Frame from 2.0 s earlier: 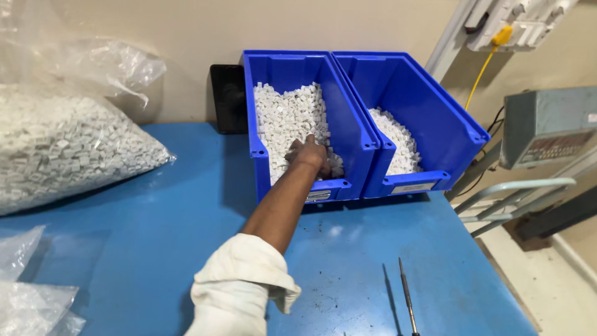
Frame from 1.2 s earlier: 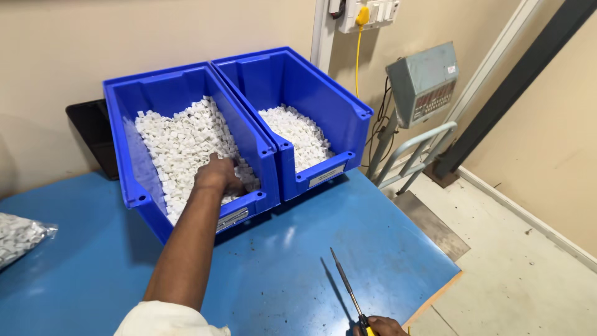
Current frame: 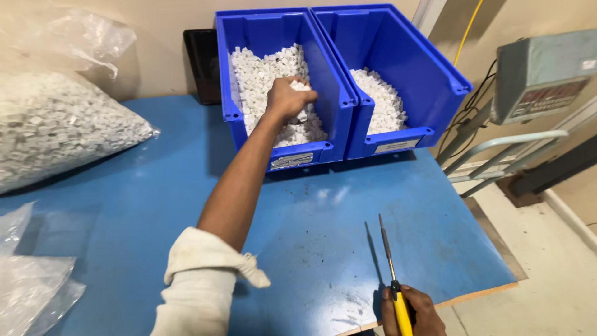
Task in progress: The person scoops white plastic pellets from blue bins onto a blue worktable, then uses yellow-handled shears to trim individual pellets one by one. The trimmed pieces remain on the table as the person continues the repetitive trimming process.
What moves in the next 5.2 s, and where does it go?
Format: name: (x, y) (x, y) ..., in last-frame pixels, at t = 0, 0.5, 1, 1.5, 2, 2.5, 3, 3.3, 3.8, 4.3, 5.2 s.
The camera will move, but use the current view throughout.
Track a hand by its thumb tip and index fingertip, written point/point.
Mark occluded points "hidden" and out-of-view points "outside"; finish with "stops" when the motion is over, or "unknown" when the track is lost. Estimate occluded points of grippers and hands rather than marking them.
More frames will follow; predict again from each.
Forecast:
handful of white plastic pieces: (299, 90) (309, 204) (257, 240) (251, 247) (249, 240) (260, 245) stops
left hand: (314, 97)/(308, 87) (321, 223)/(322, 203) (262, 258)/(266, 238) (265, 265)/(261, 236) (267, 273)/(263, 233) (305, 136)/(300, 102) (309, 141)/(302, 113) (306, 142)/(305, 128) (305, 139)/(301, 126) (301, 143)/(299, 134) (315, 108)/(304, 89)
right hand: (387, 291)/(403, 290) (388, 296)/(404, 298) (386, 297)/(402, 297) (387, 300)/(403, 302) (383, 301)/(395, 297) (390, 290)/(396, 286) (388, 286)/(396, 284) (390, 287)/(398, 285) (383, 289)/(386, 296) (385, 293)/(400, 293) (387, 290)/(403, 291)

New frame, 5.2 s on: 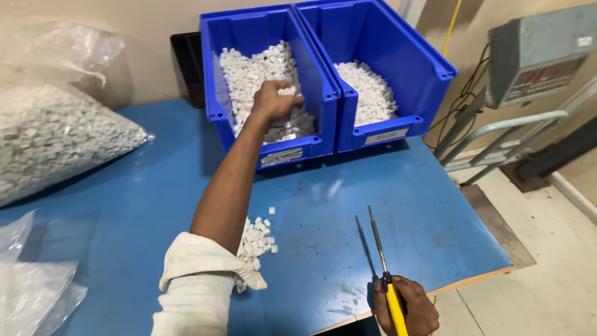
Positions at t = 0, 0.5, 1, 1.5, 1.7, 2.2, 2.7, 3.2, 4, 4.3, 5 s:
handful of white plastic pieces: (288, 92) (274, 116) (243, 226) (246, 236) (248, 241) hidden hidden hidden hidden hidden hidden
handful of white plastic pieces: hidden hidden hidden hidden hidden hidden hidden hidden hidden (288, 128) (285, 108)
left hand: (301, 103)/(290, 84) (289, 127)/(291, 113) (250, 239)/(254, 212) (261, 254)/(254, 233) (263, 270)/(254, 244) (257, 250)/(246, 212) (295, 124)/(291, 111) (298, 139)/(301, 113) (305, 143)/(295, 133) (290, 139)/(284, 126) (296, 111)/(285, 95)
right hand: (380, 278)/(395, 278) (377, 279)/(391, 278) (377, 281)/(392, 278) (378, 282)/(394, 280) (379, 282)/(396, 281) (382, 279)/(397, 280) (377, 282)/(392, 282) (377, 287)/(395, 283) (376, 285)/(394, 283) (373, 289)/(391, 286) (375, 283)/(390, 282)

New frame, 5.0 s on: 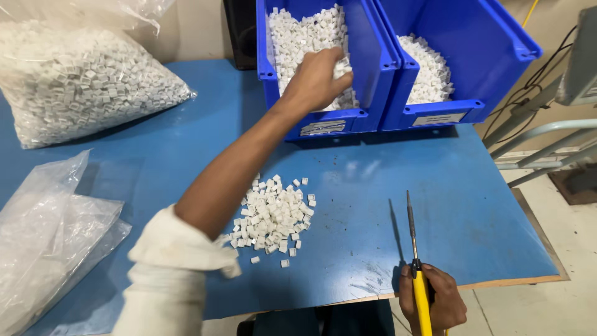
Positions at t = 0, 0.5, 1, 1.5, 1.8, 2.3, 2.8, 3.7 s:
handful of white plastic pieces: (341, 70) (285, 183) hidden hidden hidden hidden hidden hidden
left hand: (354, 74)/(344, 55) (293, 185)/(288, 170) (285, 227)/(286, 203) (260, 210)/(270, 193) (301, 291)/(306, 270) (295, 244)/(301, 236) (274, 182)/(284, 174) (301, 201)/(318, 199)
right hand: (408, 266)/(426, 268) (405, 266)/(422, 268) (404, 270)/(424, 269) (406, 271)/(428, 270) (408, 274)/(418, 278) (407, 272)/(429, 270) stops

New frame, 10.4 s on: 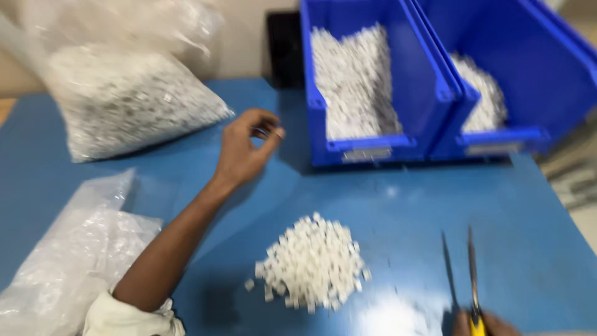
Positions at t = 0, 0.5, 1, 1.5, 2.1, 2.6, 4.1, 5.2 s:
yellow-handled soldering iron: hidden (494, 335) (485, 335) outside outside outside outside outside
small white plastic piece: hidden hidden hidden (376, 235) (378, 236) (379, 245) (388, 255) (384, 263)
left hand: (283, 136)/(277, 124) (389, 332)/(399, 296) (371, 291)/(381, 290) (377, 246)/(383, 239) (379, 239)/(378, 234) (374, 241)/(371, 243) (379, 247)/(389, 251) (380, 256)/(388, 260)

